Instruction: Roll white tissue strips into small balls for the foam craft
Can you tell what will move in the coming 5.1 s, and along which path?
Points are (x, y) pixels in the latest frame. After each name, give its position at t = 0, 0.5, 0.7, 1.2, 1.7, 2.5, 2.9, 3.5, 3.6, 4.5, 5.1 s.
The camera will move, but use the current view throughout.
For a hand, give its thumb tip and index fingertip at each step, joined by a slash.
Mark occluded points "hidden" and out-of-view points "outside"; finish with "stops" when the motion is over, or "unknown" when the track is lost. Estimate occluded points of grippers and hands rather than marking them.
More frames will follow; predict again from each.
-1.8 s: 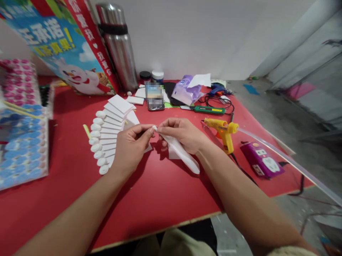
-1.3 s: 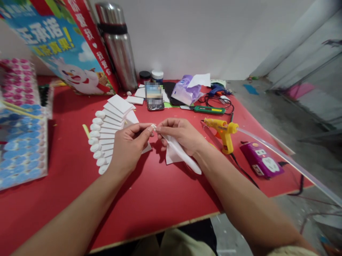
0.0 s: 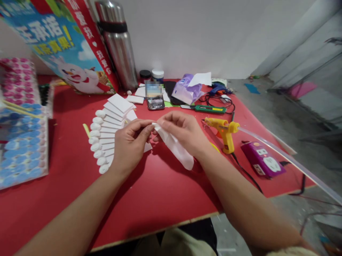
white tissue strip: (174, 146) (177, 151) (178, 149) (172, 157) (177, 152) (177, 144) (168, 141) (171, 142) (170, 143) (166, 140) (174, 149)
left hand: (155, 126)/(156, 125) (155, 127)/(157, 125) (155, 126)/(156, 125) (155, 130)/(161, 125) (158, 129)/(164, 125) (154, 125)/(157, 124) (157, 128)/(158, 125) (158, 128)/(160, 126) (157, 128)/(159, 124) (157, 128)/(159, 123) (156, 128)/(160, 127)
right hand: (159, 120)/(162, 125) (159, 126)/(160, 129) (157, 128)/(160, 129) (156, 127)/(158, 131) (157, 128)/(159, 131) (157, 121)/(156, 127) (160, 127)/(164, 130) (159, 127)/(162, 131) (157, 127)/(161, 131) (159, 127)/(159, 131) (159, 123)/(154, 134)

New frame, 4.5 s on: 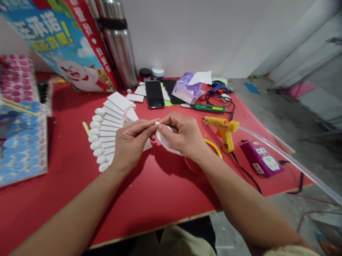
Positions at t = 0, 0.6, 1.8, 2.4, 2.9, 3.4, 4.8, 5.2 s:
white tissue strip: (166, 139) (174, 148) (170, 146) (172, 145) (179, 142) (167, 132) (177, 141) (171, 137)
right hand: (159, 126)/(159, 130) (159, 122)/(154, 133) (158, 124)/(161, 129) (157, 126)/(163, 130) (159, 125)/(157, 125) (157, 126)/(160, 133) (161, 118)/(159, 129) (158, 125)/(160, 129)

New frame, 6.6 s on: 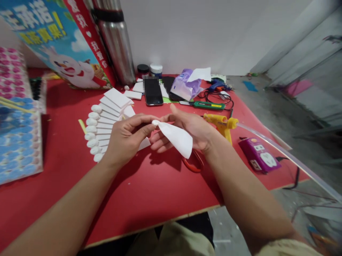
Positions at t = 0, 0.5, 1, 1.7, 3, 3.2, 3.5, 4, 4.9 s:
white tissue strip: (176, 137) (172, 129) (163, 124) (161, 129) (159, 122) (158, 124) (158, 128) (156, 127) (160, 124)
left hand: (156, 125)/(158, 120) (155, 123)/(156, 119) (156, 123)/(154, 119) (162, 131)/(157, 127) (158, 125)/(157, 120) (158, 125)/(154, 121) (161, 131)/(152, 128) (160, 130)/(160, 125) (157, 124)/(157, 119)
right hand: (167, 105)/(159, 126) (162, 114)/(159, 121) (159, 123)/(164, 129) (161, 128)/(161, 133) (159, 123)/(159, 129) (161, 124)/(163, 131) (163, 128)/(160, 135) (161, 128)/(161, 136) (158, 122)/(159, 128)

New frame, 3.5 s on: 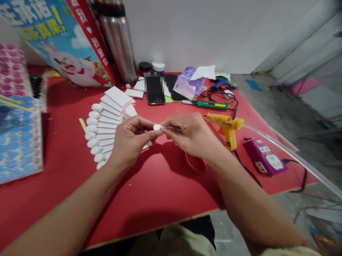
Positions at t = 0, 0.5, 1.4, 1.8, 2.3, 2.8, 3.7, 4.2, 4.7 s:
left hand: (162, 131)/(154, 128) (162, 130)/(161, 125) (158, 124)/(159, 119) (160, 126)/(157, 121) (163, 132)/(160, 125) (162, 130)/(162, 124) (159, 127)/(161, 122) (162, 129)/(158, 125) (165, 135)/(160, 129)
right hand: (165, 129)/(162, 136) (163, 128)/(163, 136) (160, 123)/(161, 128) (162, 126)/(164, 128) (163, 130)/(163, 135) (161, 129)/(164, 132) (160, 124)/(162, 127) (162, 128)/(162, 133) (165, 131)/(165, 138)

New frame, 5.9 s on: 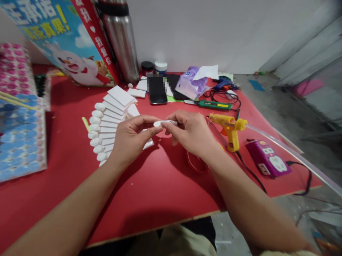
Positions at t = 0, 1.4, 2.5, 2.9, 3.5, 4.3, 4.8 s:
white tissue strip: (162, 124) (158, 125) (158, 129) (166, 125) (162, 124) (158, 123) (160, 125)
left hand: (163, 127)/(161, 122) (163, 128)/(159, 122) (167, 136)/(158, 130) (158, 124)/(162, 120) (162, 126)/(162, 124) (162, 126)/(160, 120) (163, 126)/(164, 121)
right hand: (163, 123)/(166, 130) (160, 126)/(159, 127) (166, 130)/(164, 134) (166, 106)/(162, 122) (162, 123)/(166, 132) (161, 122)/(161, 129) (161, 119)/(166, 126)

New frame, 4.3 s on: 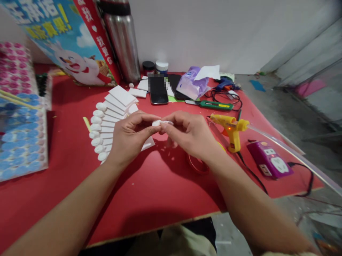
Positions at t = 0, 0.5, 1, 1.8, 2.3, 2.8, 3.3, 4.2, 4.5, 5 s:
left hand: (163, 126)/(162, 120) (165, 126)/(165, 122) (165, 127)/(162, 122) (165, 127)/(159, 121) (166, 126)/(163, 129) (166, 129)/(162, 131) (167, 133)/(163, 128) (166, 126)/(160, 128) (167, 133)/(161, 128) (166, 129)/(158, 127)
right hand: (162, 122)/(162, 129) (163, 120)/(168, 126) (164, 126)/(167, 128) (165, 130)/(164, 128) (165, 128)/(164, 123) (170, 128)/(166, 128) (166, 121)/(171, 130) (164, 125)/(166, 125) (166, 127)/(168, 129) (168, 129)/(163, 133)

